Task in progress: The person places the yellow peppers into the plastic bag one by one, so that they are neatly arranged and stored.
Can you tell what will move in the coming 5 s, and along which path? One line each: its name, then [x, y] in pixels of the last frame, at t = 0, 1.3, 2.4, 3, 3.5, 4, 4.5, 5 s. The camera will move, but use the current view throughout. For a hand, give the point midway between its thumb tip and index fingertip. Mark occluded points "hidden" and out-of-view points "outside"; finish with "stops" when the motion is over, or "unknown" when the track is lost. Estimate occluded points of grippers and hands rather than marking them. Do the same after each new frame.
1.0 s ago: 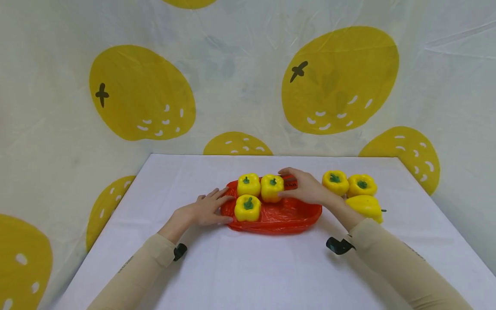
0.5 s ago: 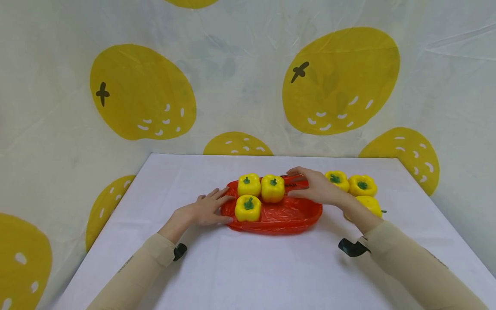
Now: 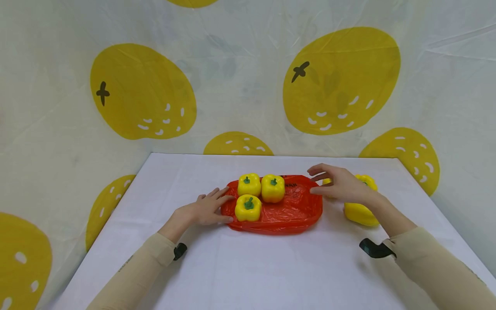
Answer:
yellow bell pepper: [367, 184] [367, 184] [362, 186] [364, 184] [368, 178] [366, 171] [357, 167] [340, 171]
right hand: [314, 183] [374, 174] [364, 183] [366, 179] [372, 172] [370, 165] [359, 163] [343, 168]

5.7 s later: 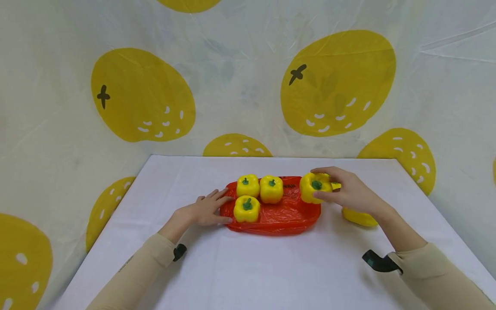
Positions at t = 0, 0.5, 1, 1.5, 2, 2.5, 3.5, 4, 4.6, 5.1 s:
yellow bell pepper: [315, 188] [301, 198] [290, 207] [284, 212] [282, 214] [278, 212] [273, 210] stops
right hand: [318, 184] [303, 194] [290, 204] [284, 210] [289, 212] [287, 212] [289, 211] [309, 205] [346, 194] [372, 192]

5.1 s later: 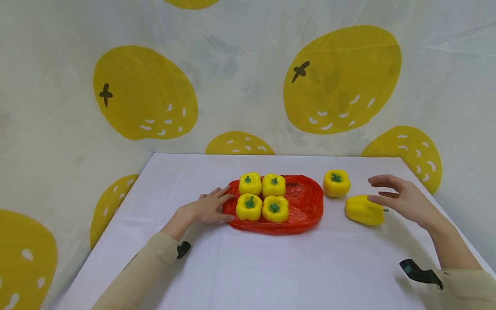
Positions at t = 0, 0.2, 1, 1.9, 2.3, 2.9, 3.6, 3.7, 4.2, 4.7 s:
yellow bell pepper: [364, 210] [364, 210] [364, 209] [364, 203] [363, 197] [350, 190] [327, 186] [323, 186] [314, 184] [307, 184]
right hand: [375, 190] [378, 195] [379, 207] [380, 202] [378, 197] [364, 189] [338, 186] [335, 184] [323, 180] [315, 181]

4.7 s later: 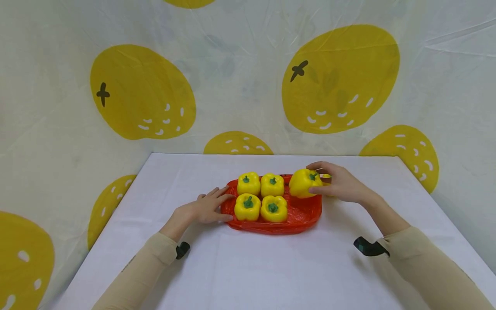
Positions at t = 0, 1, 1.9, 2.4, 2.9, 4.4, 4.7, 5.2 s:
yellow bell pepper: [327, 178] [327, 178] [327, 178] [327, 178] [327, 178] [335, 184] stops
right hand: [313, 180] [302, 185] [308, 183] [326, 178] [339, 177] [341, 181] stops

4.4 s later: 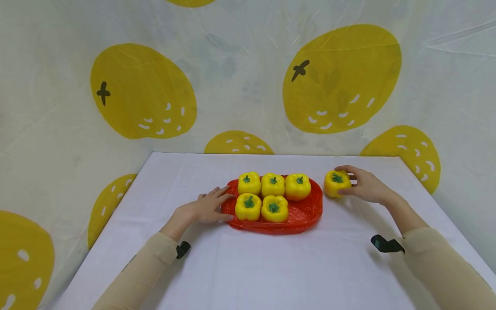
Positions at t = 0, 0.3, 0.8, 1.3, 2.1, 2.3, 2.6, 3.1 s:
yellow bell pepper: [337, 183] [339, 184] [340, 183] [333, 183] [317, 192] [313, 196] [309, 198] [306, 204]
right hand: [342, 181] [343, 182] [344, 182] [338, 183] [323, 191] [318, 195] [316, 197] [314, 203]

